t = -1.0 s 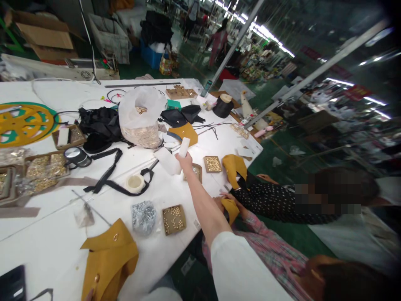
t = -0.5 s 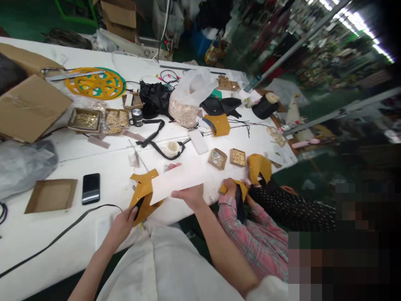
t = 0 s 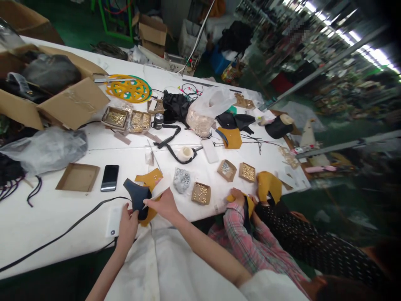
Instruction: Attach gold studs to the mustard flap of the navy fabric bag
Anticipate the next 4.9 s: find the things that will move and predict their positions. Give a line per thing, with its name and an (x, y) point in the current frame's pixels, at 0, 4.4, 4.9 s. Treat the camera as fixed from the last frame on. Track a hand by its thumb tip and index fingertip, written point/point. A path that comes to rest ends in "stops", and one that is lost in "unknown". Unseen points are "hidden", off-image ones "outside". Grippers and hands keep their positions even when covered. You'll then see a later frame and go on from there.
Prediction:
mustard and navy fabric bag: (143, 196) (172, 214) (173, 211)
left hand: (137, 208)/(130, 202) (155, 211)/(147, 214) unknown

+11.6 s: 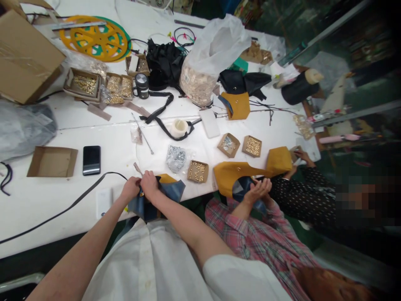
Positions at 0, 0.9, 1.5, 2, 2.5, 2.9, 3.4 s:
mustard and navy fabric bag: (154, 196) (159, 206) (177, 215) (194, 234) (198, 277) (192, 276) (169, 205)
right hand: (145, 181)/(145, 181) (163, 187)/(160, 188) (191, 207)/(187, 206) (210, 237)/(204, 233) (232, 292)/(220, 293) (224, 264)/(210, 247) (169, 182)/(168, 182)

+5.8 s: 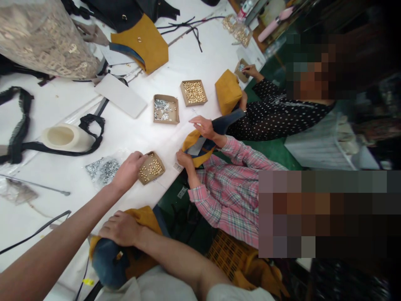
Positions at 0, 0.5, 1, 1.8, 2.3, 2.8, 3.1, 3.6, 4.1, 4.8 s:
mustard and navy fabric bag: (125, 251) (109, 293) outside hidden hidden hidden outside (110, 253) (113, 244) (109, 249)
left hand: (141, 164)/(147, 161) (115, 238)/(118, 229) outside unknown
right hand: (102, 235)/(104, 234) (120, 256)/(116, 254) outside unknown

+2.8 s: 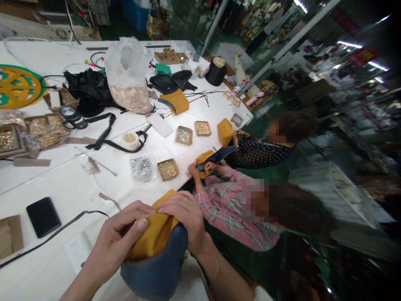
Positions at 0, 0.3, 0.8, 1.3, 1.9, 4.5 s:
mustard and navy fabric bag: (157, 247) (167, 225) (145, 208) (145, 207) (143, 209) hidden
left hand: (146, 217)/(151, 222) (151, 210)/(156, 209) (137, 200)/(131, 203) (128, 204)/(125, 206) (118, 208)/(118, 209) unknown
right hand: (167, 213)/(160, 216) (159, 194)/(156, 198) (128, 194)/(128, 195) (145, 165)/(146, 164) (143, 164)/(141, 164) unknown

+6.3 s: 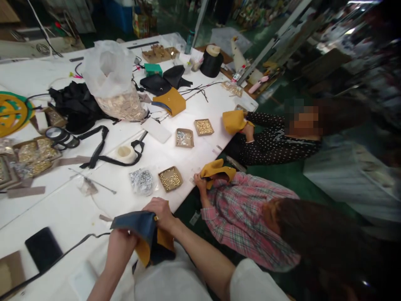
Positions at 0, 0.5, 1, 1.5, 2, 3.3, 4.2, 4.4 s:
mustard and navy fabric bag: (145, 236) (181, 217) (185, 212) (185, 211) (191, 212) (165, 274) outside (143, 270)
gold stud: hidden hidden hidden hidden hidden (167, 228) (151, 242) hidden
right hand: (143, 217)/(143, 214) (182, 207)/(180, 205) (187, 206)/(183, 203) (188, 204)/(184, 202) (195, 203)/(191, 199) (180, 240)/(175, 234) (162, 254)/(156, 247) (155, 232)/(153, 230)

